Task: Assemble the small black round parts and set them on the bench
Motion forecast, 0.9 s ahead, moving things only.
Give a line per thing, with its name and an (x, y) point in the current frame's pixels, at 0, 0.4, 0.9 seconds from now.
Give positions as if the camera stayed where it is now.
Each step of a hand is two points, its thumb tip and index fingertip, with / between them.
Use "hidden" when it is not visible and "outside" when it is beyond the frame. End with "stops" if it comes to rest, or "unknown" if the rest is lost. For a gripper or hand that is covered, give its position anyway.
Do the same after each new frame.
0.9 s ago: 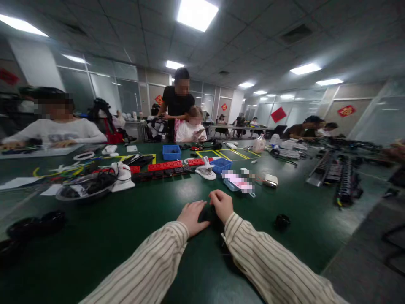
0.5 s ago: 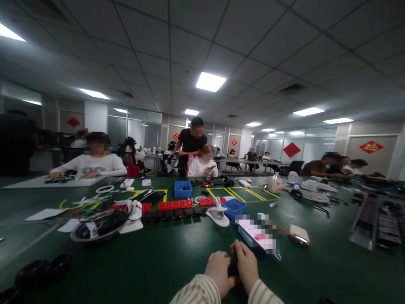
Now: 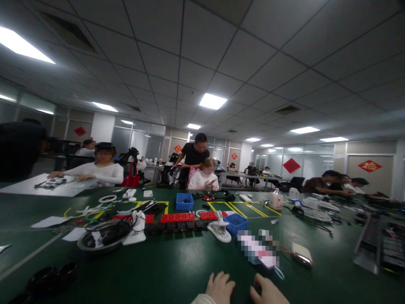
left hand: outside/(237, 283) (218, 293)/(214, 269) (181, 271)/(180, 254)

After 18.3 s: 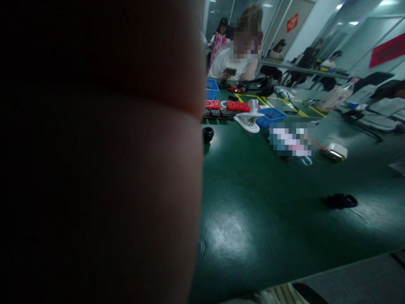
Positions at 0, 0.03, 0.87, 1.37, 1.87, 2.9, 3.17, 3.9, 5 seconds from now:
small black round part: (208, 135) (208, 135) (208, 135) (208, 135) (208, 135) (204, 155) (205, 156) hidden (204, 162)

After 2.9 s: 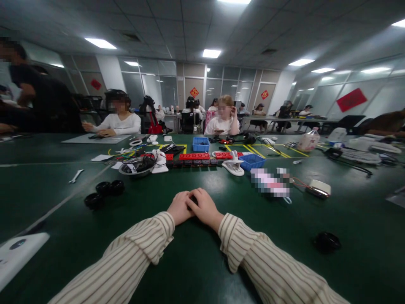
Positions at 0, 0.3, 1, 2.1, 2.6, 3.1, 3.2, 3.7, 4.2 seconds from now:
small black round part: (193, 200) (194, 200) hidden (193, 206) (195, 206) (195, 207) (194, 209) (190, 209) (193, 206)
left hand: (196, 209)/(195, 199) (195, 208)/(196, 198) (192, 216)/(199, 203) (196, 219)/(197, 206) (196, 218)/(197, 206) (197, 217)/(198, 203) (198, 216)/(198, 203) (194, 217)/(198, 205) (196, 213)/(196, 202)
right hand: (188, 200)/(190, 200) (191, 200)/(190, 197) (188, 211)/(184, 209) unknown

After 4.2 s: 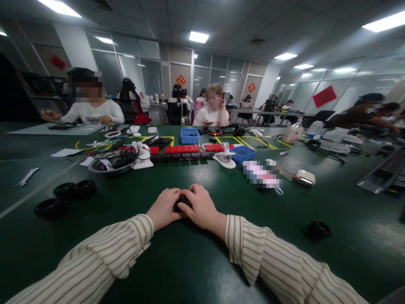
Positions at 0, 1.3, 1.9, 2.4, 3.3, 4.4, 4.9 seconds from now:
small black round part: (182, 203) (184, 189) (186, 185) (184, 188) (184, 189) hidden (188, 188)
left hand: (187, 212)/(186, 199) (186, 198)/(187, 188) (189, 194)/(186, 184) (188, 194)/(187, 184) (188, 198)/(189, 185) unknown
right hand: (179, 205)/(181, 195) (184, 189)/(181, 185) (183, 184)/(189, 179) (188, 186)/(180, 182) (188, 187)/(180, 185) (180, 191)/(173, 178) unknown

